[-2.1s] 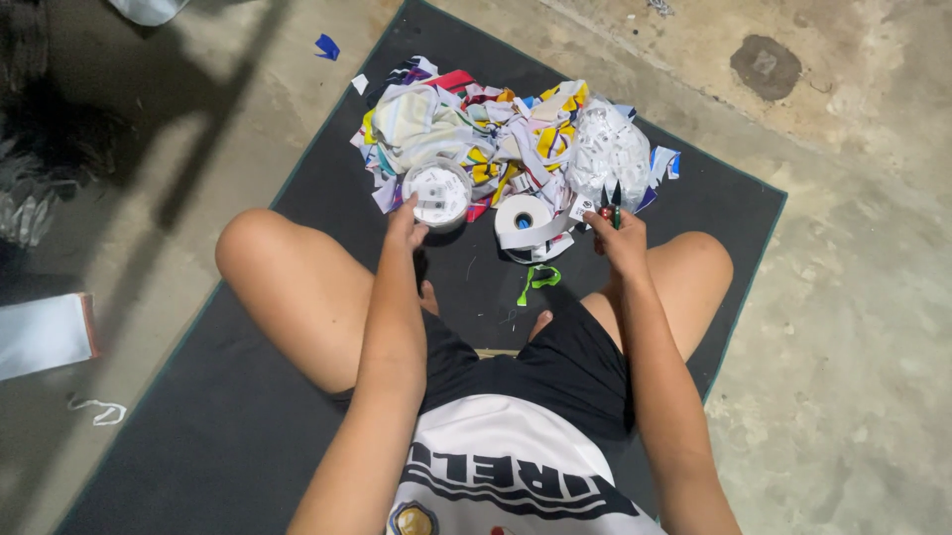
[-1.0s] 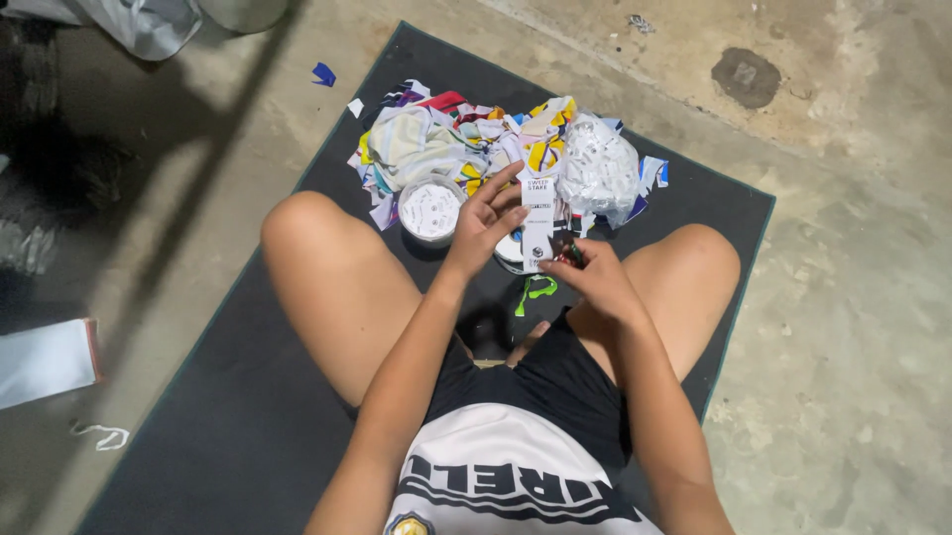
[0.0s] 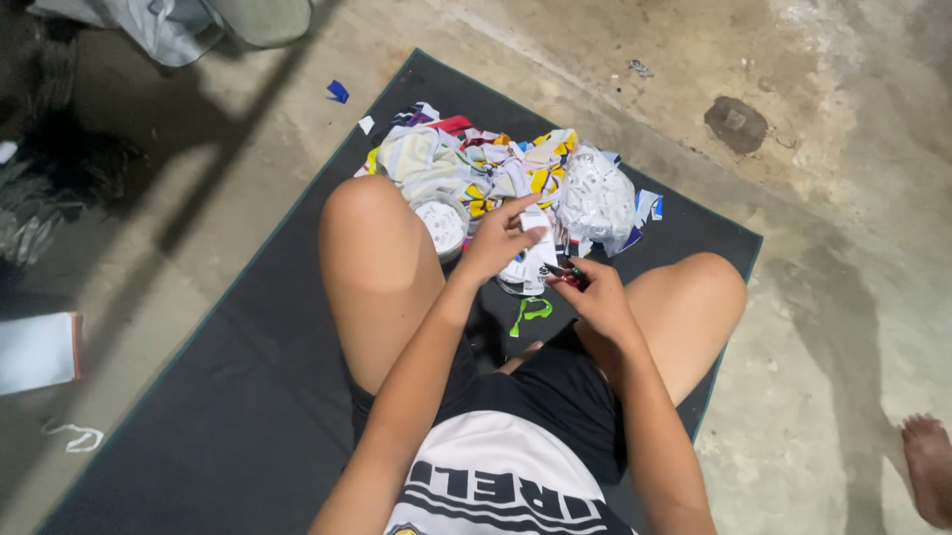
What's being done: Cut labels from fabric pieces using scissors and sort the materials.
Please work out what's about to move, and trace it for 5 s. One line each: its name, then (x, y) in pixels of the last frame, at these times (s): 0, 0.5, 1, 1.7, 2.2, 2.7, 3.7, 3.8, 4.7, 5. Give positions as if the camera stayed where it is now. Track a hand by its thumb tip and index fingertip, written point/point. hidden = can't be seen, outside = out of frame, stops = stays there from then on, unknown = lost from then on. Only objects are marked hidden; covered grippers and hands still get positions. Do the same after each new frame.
green and black thread snips: (567, 275) (550, 278) (582, 271) (596, 274) (593, 267) (591, 271) (624, 189) (620, 192) (591, 192) (591, 193)
white printed label ribbon on a roll: (537, 245) (531, 247) (548, 263) (559, 264) (550, 268) (550, 269) (563, 195) (563, 196) (544, 199) (548, 197)
left hand: (541, 233)/(537, 194) (538, 226)/(548, 187) (562, 260)/(572, 211) (564, 259)/(575, 208) (553, 262)/(562, 216) (553, 260)/(567, 215) (566, 194)/(576, 131) (568, 199)/(578, 134) (546, 179)/(559, 147) (545, 178)/(564, 148)
right hand: (550, 279)/(560, 281) (536, 289)/(544, 280) (550, 276)/(560, 279) (558, 274)/(564, 271) (562, 272)/(565, 268) (564, 272)/(566, 269) (622, 199)/(640, 209) (620, 199)/(639, 209) (598, 201)/(610, 204) (603, 205)/(613, 207)

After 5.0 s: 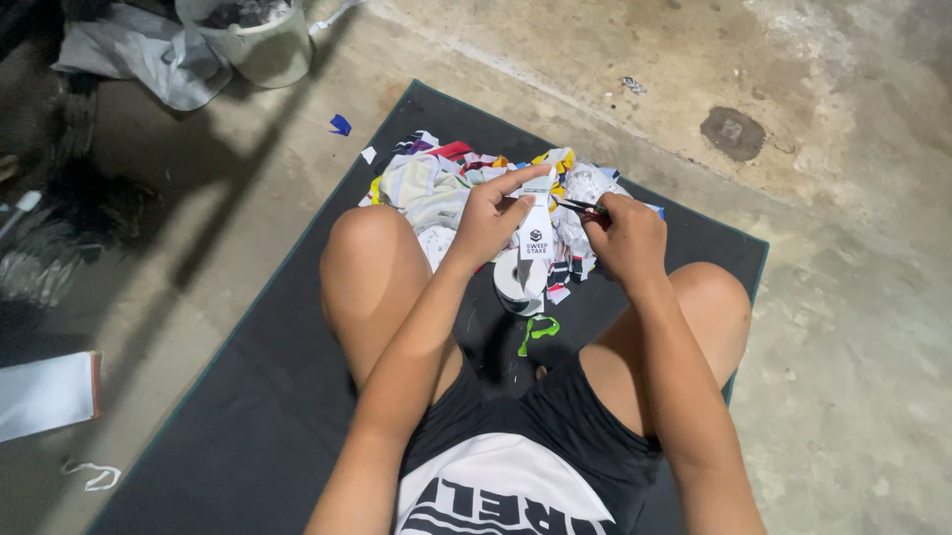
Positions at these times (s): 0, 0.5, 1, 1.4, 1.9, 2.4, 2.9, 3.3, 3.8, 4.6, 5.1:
white printed label ribbon on a roll: (535, 215) (532, 219) (539, 229) (542, 236) stops
left hand: (531, 197)/(548, 167) (528, 208)/(543, 171) (541, 225)/(550, 172) (547, 236)/(558, 181) stops
right hand: (594, 219)/(604, 221) (587, 214)/(594, 216) (593, 213)/(597, 218) (583, 212)/(591, 215) (576, 212)/(586, 217) stops

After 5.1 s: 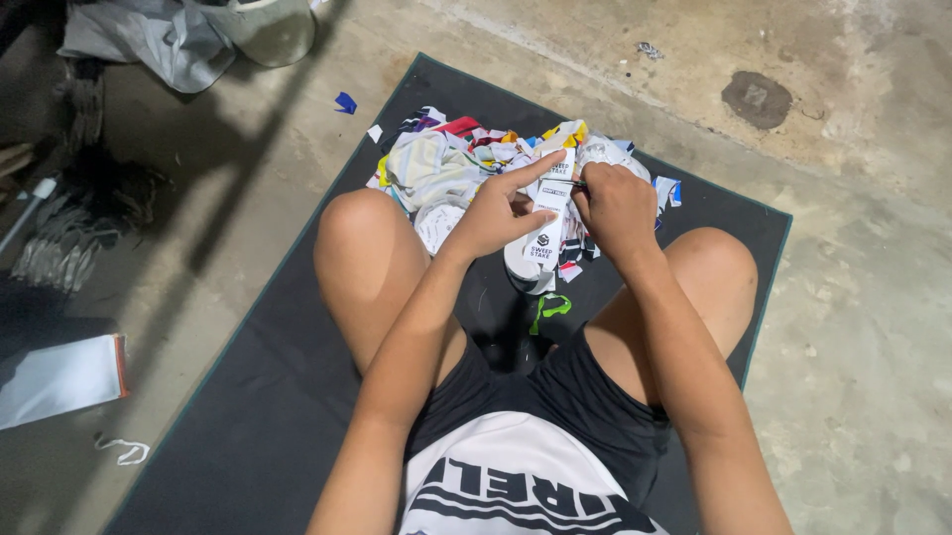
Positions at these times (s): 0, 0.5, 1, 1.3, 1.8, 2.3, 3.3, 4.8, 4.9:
green and black thread snips: (576, 183) (609, 156) (627, 147) (641, 158) (620, 190) (625, 171) (623, 165) (614, 189) (603, 187)
white printed label ribbon on a roll: (550, 210) (558, 169) (578, 163) (582, 188) (567, 207) (573, 182) (573, 178) (550, 207) (549, 206)
cut white label: hidden (545, 230) (546, 227) (505, 208) (443, 232) (443, 225) hidden hidden hidden
left hand: (552, 217)/(564, 152) (550, 216)/(564, 153) (549, 218)/(560, 153) (506, 200)/(503, 167) (447, 238)/(441, 222) (447, 230)/(426, 207) (486, 200)/(481, 199) (558, 196)/(561, 159) (556, 196)/(560, 161)
right hand: (578, 184)/(589, 193) (579, 165)/(583, 176) (588, 160)/(594, 169) (606, 168)/(612, 175) (582, 196)/(584, 202) (591, 177)/(591, 183) (589, 169)/(593, 174) (606, 197)/(607, 192) (600, 199)/(600, 190)

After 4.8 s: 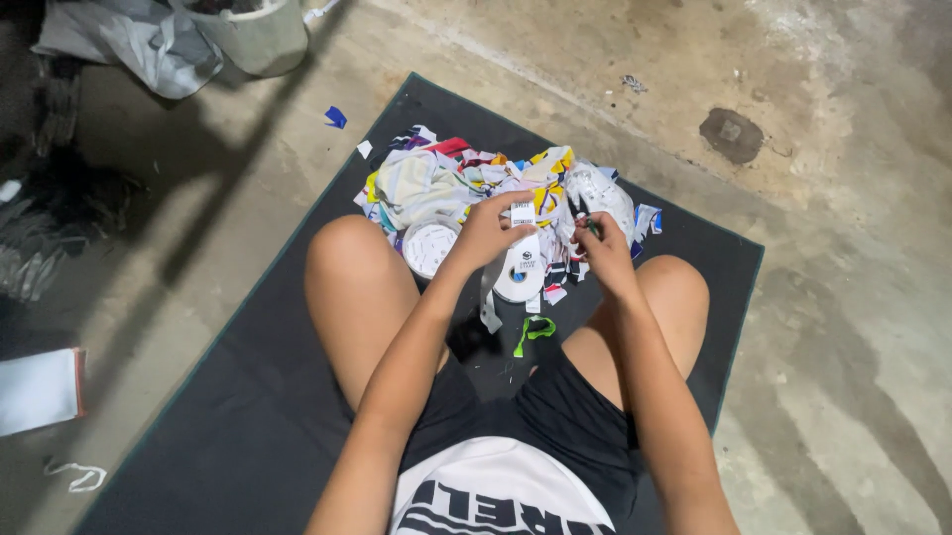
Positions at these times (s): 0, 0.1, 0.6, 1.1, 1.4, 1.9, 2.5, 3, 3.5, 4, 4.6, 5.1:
green and black thread snips: (586, 221) (575, 219) (573, 211) (566, 227) (570, 228) (571, 230) (560, 237) stops
white printed label ribbon on a roll: (524, 238) (523, 237) (522, 239) (528, 241) (534, 243) (533, 242) (540, 249) stops
left hand: (531, 227)/(535, 192) (529, 227)/(534, 194) (530, 235)/(534, 195) (534, 240)/(545, 190) (543, 246)/(552, 193) (535, 239)/(544, 196) (544, 249)/(554, 204) stops
right hand: (578, 228)/(579, 224) (573, 230)/(573, 221) (562, 228)/(567, 213) (552, 224)/(564, 222) (563, 216)/(574, 218) (573, 218)/(577, 221) (557, 223)/(562, 219) (556, 222)/(560, 219) (557, 227)/(559, 220) stops

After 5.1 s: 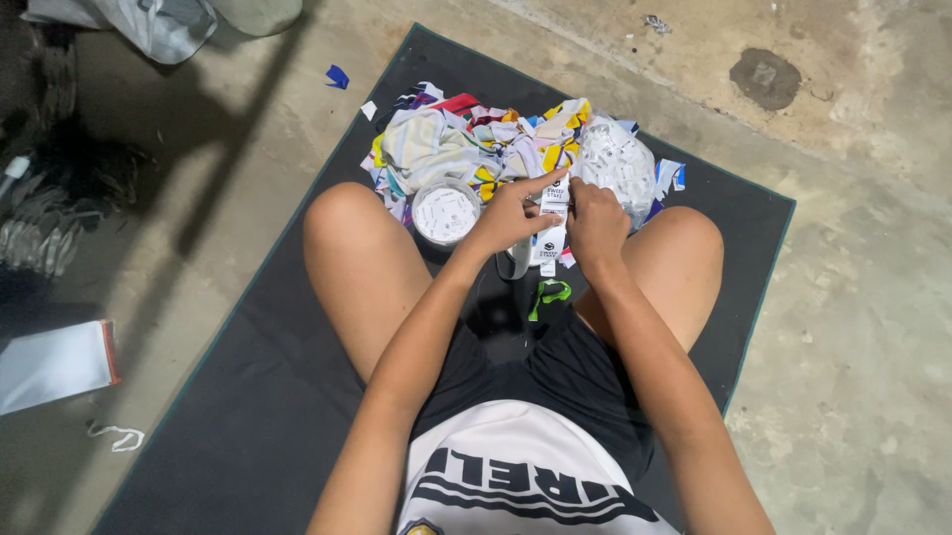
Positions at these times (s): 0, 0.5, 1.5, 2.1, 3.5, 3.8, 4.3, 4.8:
green and black thread snips: (570, 205) (569, 205) (596, 199) (603, 210) (605, 227) (598, 221) (579, 217) (572, 231)
white printed label ribbon on a roll: (552, 218) (553, 219) (555, 199) (553, 206) (553, 219) (546, 215) (526, 205) (517, 207)
cut white label: hidden hidden (550, 236) (543, 243) (442, 224) (440, 212) hidden hidden
left hand: (554, 219)/(563, 171) (556, 221)/(565, 173) (555, 219)/(564, 170) (557, 226)/(563, 180) (431, 218)/(421, 226) (443, 205)/(428, 206) (532, 191)/(536, 172) (507, 201)/(504, 171)
right hand: (573, 200)/(573, 180) (568, 201)/(572, 181) (572, 192)/(574, 189) (566, 206)/(562, 201) (571, 219)/(566, 219) (565, 214)/(559, 213) (540, 208)/(536, 208) (542, 231)/(539, 224)

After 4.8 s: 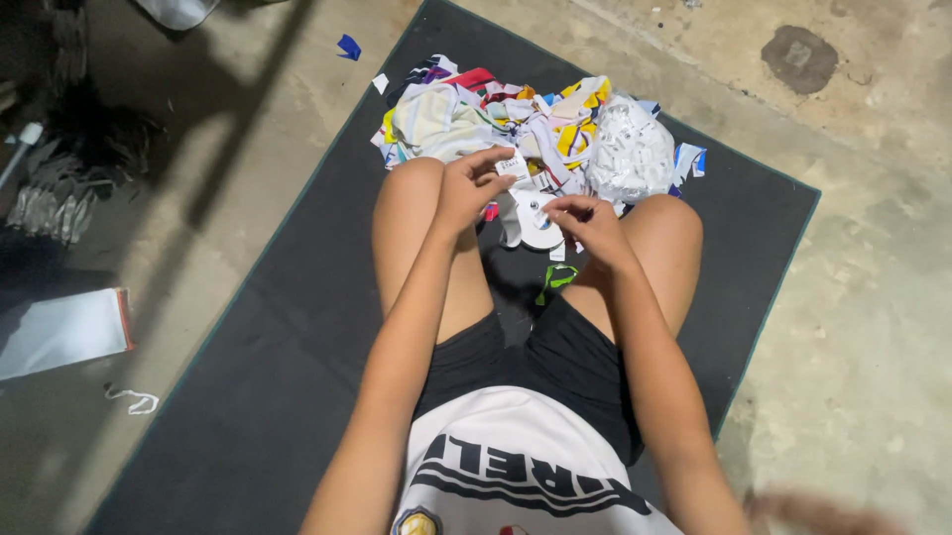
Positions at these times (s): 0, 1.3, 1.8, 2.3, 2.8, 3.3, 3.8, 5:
white printed label ribbon on a roll: (524, 187) (539, 218) (544, 220) stops
left hand: (514, 180)/(512, 149) (537, 224)/(536, 183) (548, 228)/(547, 183) stops
right hand: (548, 213)/(547, 205) (579, 214)/(592, 214) (563, 214)/(578, 215) (563, 215)/(576, 216) stops

